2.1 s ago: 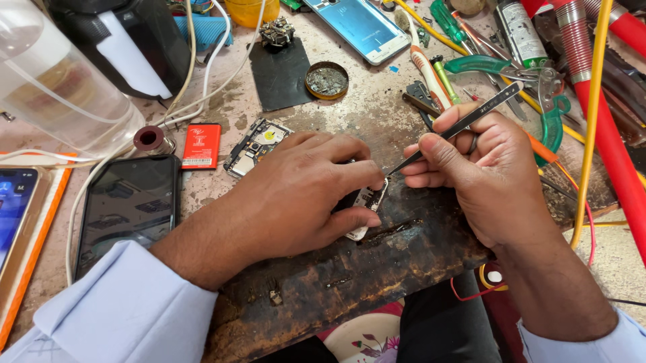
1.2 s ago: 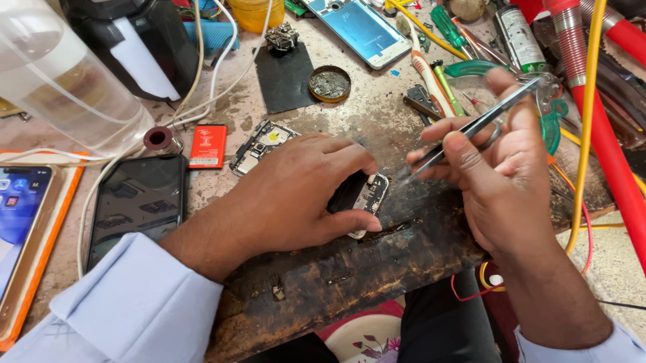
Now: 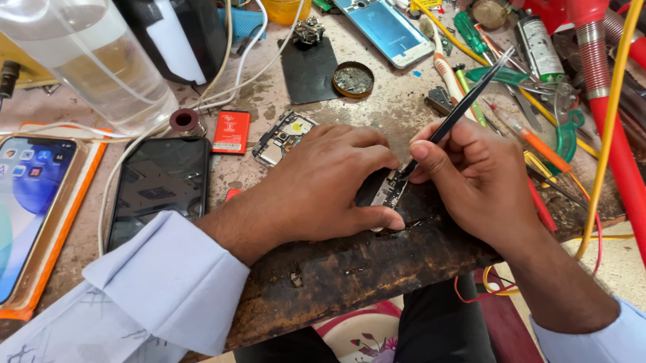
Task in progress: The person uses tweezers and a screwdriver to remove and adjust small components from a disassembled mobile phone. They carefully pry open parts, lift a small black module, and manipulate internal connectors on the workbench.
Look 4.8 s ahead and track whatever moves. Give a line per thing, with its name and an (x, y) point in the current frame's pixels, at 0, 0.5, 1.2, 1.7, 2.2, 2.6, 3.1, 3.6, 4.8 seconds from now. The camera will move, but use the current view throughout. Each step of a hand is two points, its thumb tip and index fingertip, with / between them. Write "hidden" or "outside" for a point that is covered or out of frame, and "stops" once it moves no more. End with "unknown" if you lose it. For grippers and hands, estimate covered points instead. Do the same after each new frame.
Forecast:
black metal tweezers: (456, 114) (451, 115) (470, 108) (468, 110) (480, 127) (486, 125) (479, 123) (479, 122) (474, 115)
left hand: (396, 231)/(390, 165) (397, 218)/(390, 170) (396, 219)/(381, 159) (397, 220)/(380, 166) (386, 206)/(390, 167) (381, 200)/(392, 166) (378, 202)/(389, 164) (382, 201)/(391, 163) (373, 212)/(388, 200)
right hand: (416, 145)/(417, 142) (412, 151)/(414, 147) (421, 139)/(419, 134) (418, 141)/(416, 138) (429, 159)/(432, 143) (424, 165)/(431, 148) (419, 166)/(428, 150) (418, 170)/(429, 152) (432, 169)/(453, 114)

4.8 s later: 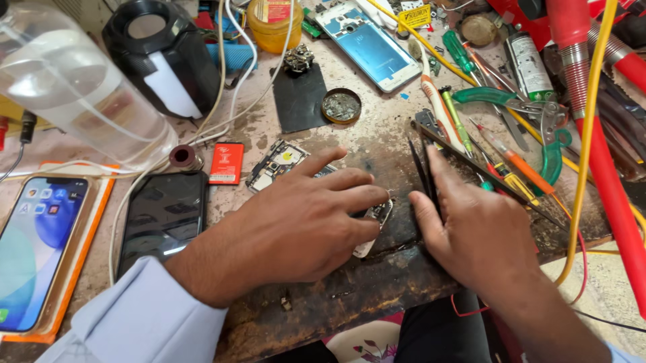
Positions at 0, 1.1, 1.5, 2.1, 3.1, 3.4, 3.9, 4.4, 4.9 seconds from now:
black metal tweezers: (424, 171) (407, 198) stops
disassembled white phone with exposed circuit board: (321, 199) (323, 202) (317, 188) (305, 188) stops
small black speaker module: hidden hidden hidden (365, 180) (349, 159) (353, 163) (357, 169) (359, 171) (366, 180)
small thin metal strip: hidden (447, 200) (447, 200) hidden hidden (394, 154) (378, 172) (380, 173) (386, 175)
left hand: (353, 247)/(367, 233) (358, 269)/(376, 225) (359, 245)/(373, 202) (354, 184)/(366, 175) (355, 184)/(359, 122) (362, 199)/(364, 127) (361, 205)/(370, 131) (358, 199)/(372, 126) (363, 209)/(375, 137)
right hand: (415, 198)/(434, 144) (480, 140)/(482, 121) (447, 143)/(466, 138) (424, 182)/(427, 173) (441, 208)/(432, 194) (411, 160)/(407, 145) (393, 178)/(395, 163) (392, 183)/(393, 165) (397, 183)/(401, 168)

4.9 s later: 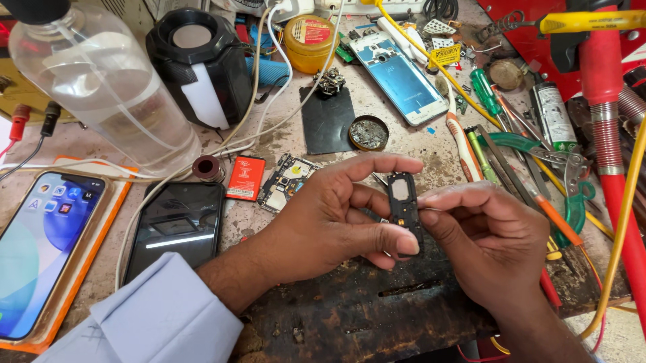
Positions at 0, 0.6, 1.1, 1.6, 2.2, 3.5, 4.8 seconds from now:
small black speaker module: (404, 210) (405, 211) (413, 225) (405, 214) (404, 215) (409, 209) (412, 208)
small thin metal strip: (421, 206) (420, 206) (427, 207) (434, 208) (415, 212) (427, 203) hidden
left hand: (402, 241)/(415, 167) (397, 217)/(413, 164) (401, 232)/(428, 183) (401, 215)/(433, 166) (402, 215)/(431, 169) (399, 216)/(420, 159) (405, 239)/(424, 162)
right hand: (430, 214)/(436, 200) (430, 217)/(436, 203) (435, 229)/(441, 220) (443, 219)/(444, 199) (427, 223)/(438, 204) (435, 211)/(441, 197) (438, 214)/(444, 199)

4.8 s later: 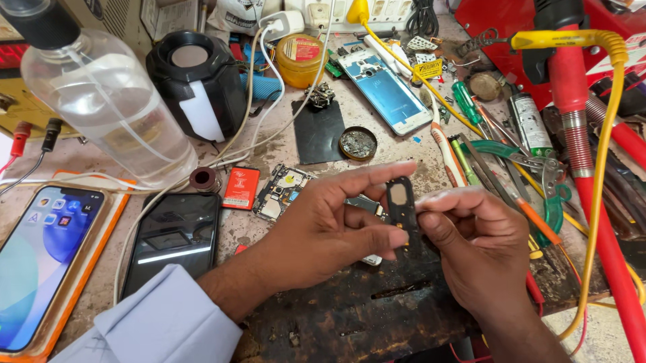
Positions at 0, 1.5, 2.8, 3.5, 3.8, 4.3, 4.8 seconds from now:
small black speaker module: (403, 213) (381, 170) (411, 229) (398, 187) (404, 191) (401, 188) (395, 181)
green-handled wire cutters: (537, 168) (528, 112) (481, 179) (463, 248) (462, 235) (457, 230) (455, 220)
left hand: (397, 242)/(412, 170) (369, 190)/(382, 155) (407, 252)/(421, 248) (385, 210)/(390, 201) (390, 217)/(399, 212) (391, 213)/(397, 208) (389, 208)/(394, 193)
right hand: (428, 219)/(433, 205) (533, 141)/(558, 131) (431, 244)/(497, 134) (468, 295)/(457, 219) (469, 284)/(470, 198) (469, 280)/(476, 195) (462, 263)/(470, 186)

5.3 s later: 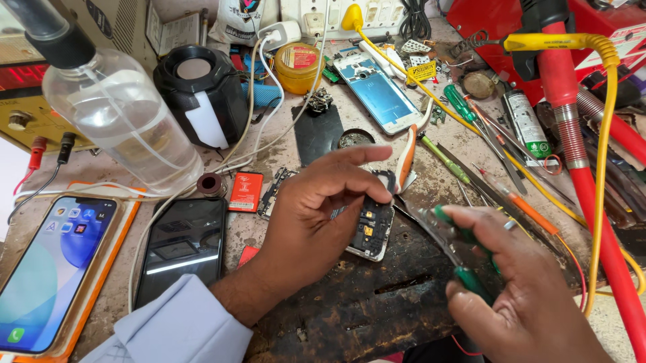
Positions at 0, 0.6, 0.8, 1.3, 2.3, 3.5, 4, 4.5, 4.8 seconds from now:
small black speaker module: (376, 214) (385, 210) (371, 199) (371, 206) (378, 201) (385, 208) stops
green-handled wire cutters: (451, 242) (451, 240) (486, 184) (475, 164) (472, 154) stops
yellow soldering iron: (524, 42) (524, 42) (524, 42) (524, 42) (638, 75) (544, 241) (544, 239) stops
left hand: (362, 202)/(383, 194) (363, 205)/(386, 190) (372, 212)/(381, 184) (378, 212)/(376, 169) (380, 239)/(388, 163) (385, 242)/(395, 168) stops
right hand: (453, 287)/(443, 218) (455, 284)/(439, 221) (484, 214)/(510, 156) (442, 157)/(494, 127) outside (593, 241)/(569, 254) (595, 244)/(569, 254) (597, 241)/(565, 248) (599, 240)/(561, 246)

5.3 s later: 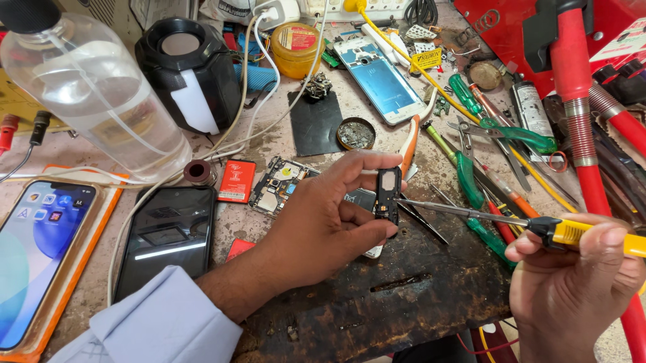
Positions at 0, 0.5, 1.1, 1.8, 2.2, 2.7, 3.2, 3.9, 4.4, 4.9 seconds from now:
left hand: (388, 233)/(398, 161) (387, 232)/(396, 162) (389, 236)/(398, 165) (386, 234)/(396, 163) (387, 235)/(398, 163) (388, 235)/(398, 162) (381, 223)/(389, 149) (386, 233)/(397, 159) stops

